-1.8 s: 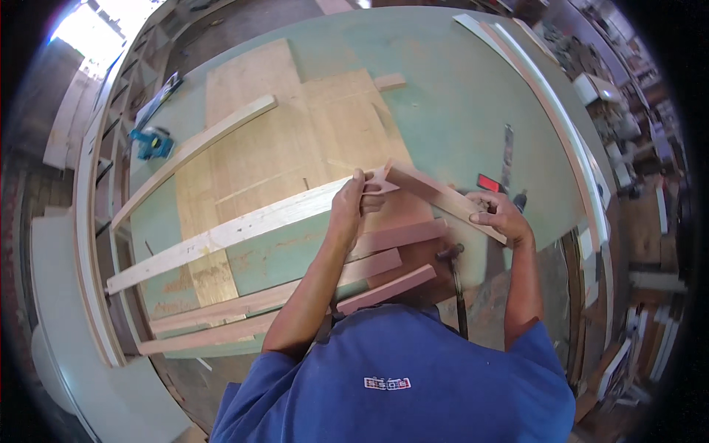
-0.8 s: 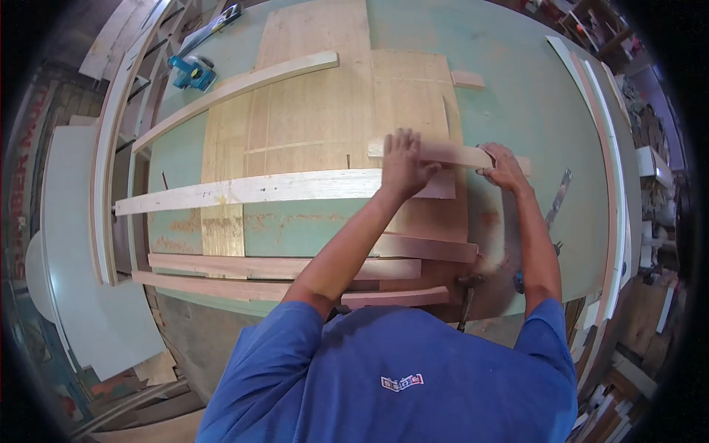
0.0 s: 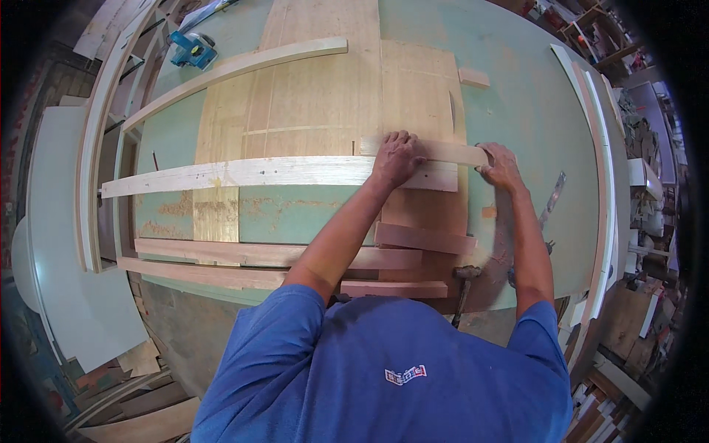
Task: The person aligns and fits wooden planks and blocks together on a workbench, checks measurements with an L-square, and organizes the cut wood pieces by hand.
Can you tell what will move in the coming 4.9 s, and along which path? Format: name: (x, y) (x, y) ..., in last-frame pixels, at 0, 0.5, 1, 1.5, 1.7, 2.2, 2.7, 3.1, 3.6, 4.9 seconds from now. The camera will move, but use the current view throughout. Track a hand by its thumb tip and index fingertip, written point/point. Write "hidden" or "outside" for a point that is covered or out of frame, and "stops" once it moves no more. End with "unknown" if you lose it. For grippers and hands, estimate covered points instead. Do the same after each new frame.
left hand: (424, 161)/(414, 138) (417, 160)/(409, 136) (415, 164)/(404, 129) (410, 156)/(408, 137) (410, 156)/(408, 137) (411, 160)/(407, 139) (409, 161)/(407, 138) (413, 169)/(408, 133) (394, 172)/(394, 134) (323, 184)/(300, 152)
right hand: (479, 169)/(479, 147) (478, 167)/(481, 144) (428, 157)/(429, 135) (428, 158)/(419, 135) (429, 157)/(419, 135) (427, 160)/(417, 136) (425, 161)/(415, 136) (424, 160)/(415, 136) (399, 165)/(402, 135) (391, 146)/(401, 130)

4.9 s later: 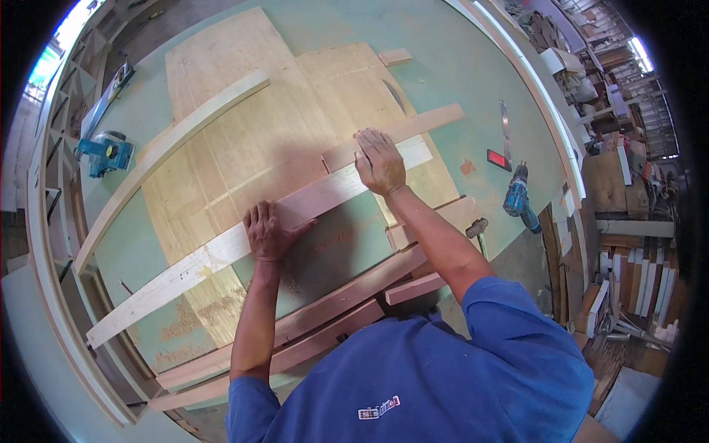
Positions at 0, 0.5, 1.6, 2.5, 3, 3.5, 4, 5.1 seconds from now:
short wooden plank: (397, 132) (393, 123) (388, 113) (378, 105) (374, 100) (351, 108) (350, 101) (386, 159)
plywood saw sled with fences: (271, 150) (270, 145) (267, 143) (268, 144) (265, 141) (264, 140) (261, 138) (257, 152)
left hand: (312, 222)/(272, 203) (308, 214)/(269, 196) (301, 204)/(264, 189) (299, 195)/(261, 178) (295, 189)/(257, 172) (292, 185)/(257, 169) (288, 182)/(253, 165) (307, 233)/(272, 211)
right hand: (358, 154)/(359, 134) (356, 147)/(355, 127) (352, 140)/(349, 120) (346, 133)/(345, 111) (343, 128)/(342, 107) (340, 125)/(339, 104) (337, 121)/(336, 100) (361, 173)/(354, 147)

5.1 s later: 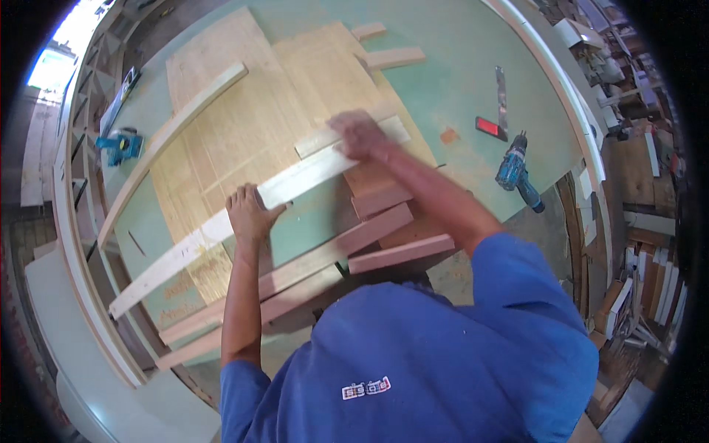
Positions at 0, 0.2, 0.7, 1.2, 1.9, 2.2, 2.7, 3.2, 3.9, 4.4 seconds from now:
short wooden plank: (338, 132) (330, 135) (398, 189) (422, 161) (487, 183) (506, 162) (549, 127) (556, 123) stops
short wooden block: (385, 199) (385, 199) (385, 199) (419, 189) (530, 221) (543, 190) (560, 136) (577, 179) stops
short wooden block: (401, 254) (401, 254) (401, 254) (408, 267) (477, 180) (501, 173) (560, 138) hidden hidden (564, 174)
long wooden plank: (294, 271) (294, 271) (294, 271) (294, 271) (294, 271) (294, 271) (294, 271) (259, 297) (291, 273) (324, 244)
left hand: (285, 206)/(253, 187) (280, 207)/(247, 193) (273, 264)/(260, 266) (387, 272)/(377, 248) (463, 187)/(464, 192) (487, 181)/(483, 169) (614, 224)/(619, 195) outside/(599, 412) (200, 295)/(219, 278) (219, 262)/(249, 232)
right hand: (336, 148)/(329, 124) (345, 136)/(334, 126) (422, 194)/(407, 176) (457, 184)/(449, 158) (495, 219)/(483, 197) (515, 195)/(504, 174) (559, 122)/(556, 125) (385, 236)/(360, 215) (438, 225)/(446, 208) (388, 263)/(399, 239)

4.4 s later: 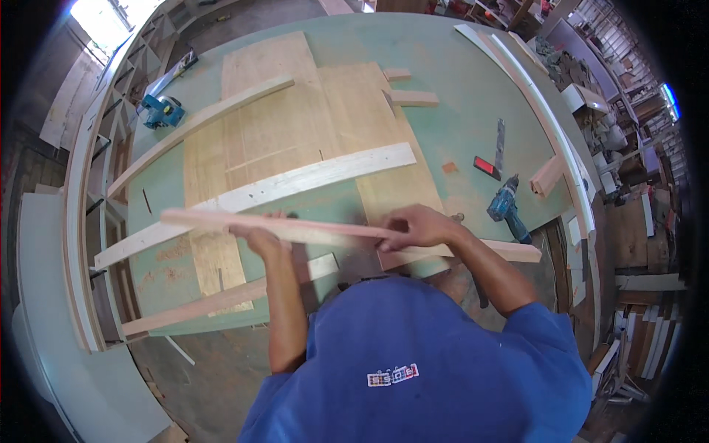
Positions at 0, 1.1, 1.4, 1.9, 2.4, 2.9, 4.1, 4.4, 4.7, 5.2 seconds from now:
long wooden plank: (327, 234) (437, 137) (433, 141) (429, 133) (424, 136) (423, 135) (417, 130) (414, 128) (410, 128) (376, 127)
plywood saw sled with fences: (282, 133) (282, 133) (282, 133) (282, 133) (282, 133) (282, 133) (284, 139) (288, 140) (284, 141) (271, 145)
left hand: (227, 227)/(259, 214) (331, 151)/(319, 150) (340, 155)/(329, 162) (403, 148)/(379, 127) (393, 152)/(375, 138) (389, 152)/(373, 139) (275, 209)/(251, 183) (277, 208)/(255, 190) (275, 210)/(253, 191) (279, 206)/(257, 187)
right hand: (384, 251)/(395, 238) (488, 134)/(480, 122) (484, 140)/(477, 127) (478, 141)/(468, 123) (475, 138)/(463, 124) (473, 137)/(461, 124) (352, 149)/(363, 135) (356, 151)/(365, 135) (355, 151)/(362, 136) (360, 147)/(364, 134)

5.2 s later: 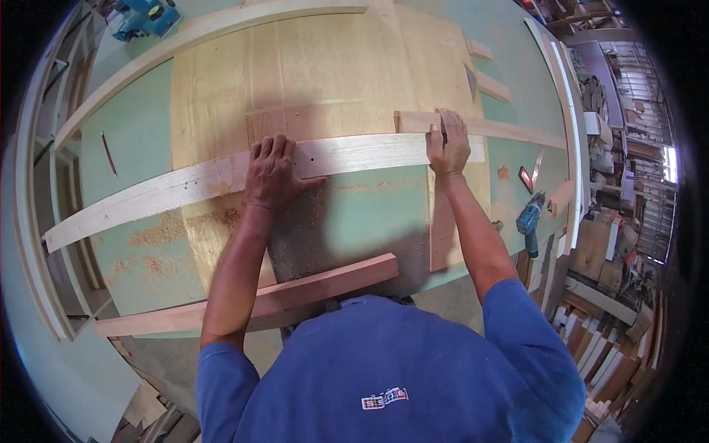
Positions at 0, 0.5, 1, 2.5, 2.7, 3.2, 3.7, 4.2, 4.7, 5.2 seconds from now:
long wooden plank: (482, 127) (493, 131) (501, 130) (402, 193) (366, 192) (211, 242) (239, 226) (269, 193) (304, 209) (373, 148)
plywood saw sled with fences: (316, 86) (335, 86) (315, 76) (301, 64) stops
left hand: (323, 180)/(291, 146) (310, 184)/(280, 148) (303, 178)/(276, 144) (156, 278)/(149, 268) (160, 265)/(140, 256) (128, 260)/(107, 252) (130, 267)/(120, 239) (131, 264)/(132, 232) (305, 199)/(264, 173) (394, 135)/(346, 147)
right hand: (436, 127)/(442, 112) (429, 132)/(440, 115) (417, 133)/(430, 108) (485, 191)/(474, 180) (435, 261)/(432, 230) (328, 414)/(282, 365) (534, 348)/(471, 341) (517, 189)/(487, 188) (489, 185)/(465, 160) (522, 168)/(522, 175)

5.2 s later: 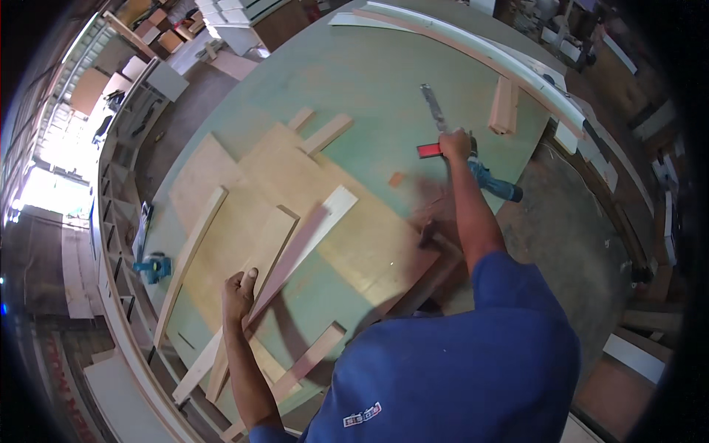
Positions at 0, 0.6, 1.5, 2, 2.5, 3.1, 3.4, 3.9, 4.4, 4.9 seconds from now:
long wooden plank: (255, 282) (273, 246) (309, 266) (321, 268) (325, 269) (331, 274) (332, 277) (329, 280) (327, 277) (302, 271)
metal L-square with red handle: (439, 122) (430, 129) (417, 147) (391, 159) (386, 167) (381, 165) (371, 160) (360, 153) (355, 158) (430, 165)
left hand: (254, 270)/(245, 291) (279, 226)/(260, 257) (326, 240)/(307, 267) (339, 248)/(317, 273) (342, 255)/(317, 276) (344, 271)/(318, 285) (349, 276)/(320, 285) (348, 277)/(320, 285) (342, 275)/(316, 285) (304, 260)/(289, 285)
right hand: (440, 134)/(451, 136) (428, 147)/(444, 144) (428, 191)/(426, 171) (416, 196)/(407, 180) (408, 202)/(399, 187) (416, 210)/(407, 192) (417, 211)/(406, 192) (418, 206)/(412, 185) (411, 205)/(401, 187) (438, 189)/(437, 181)

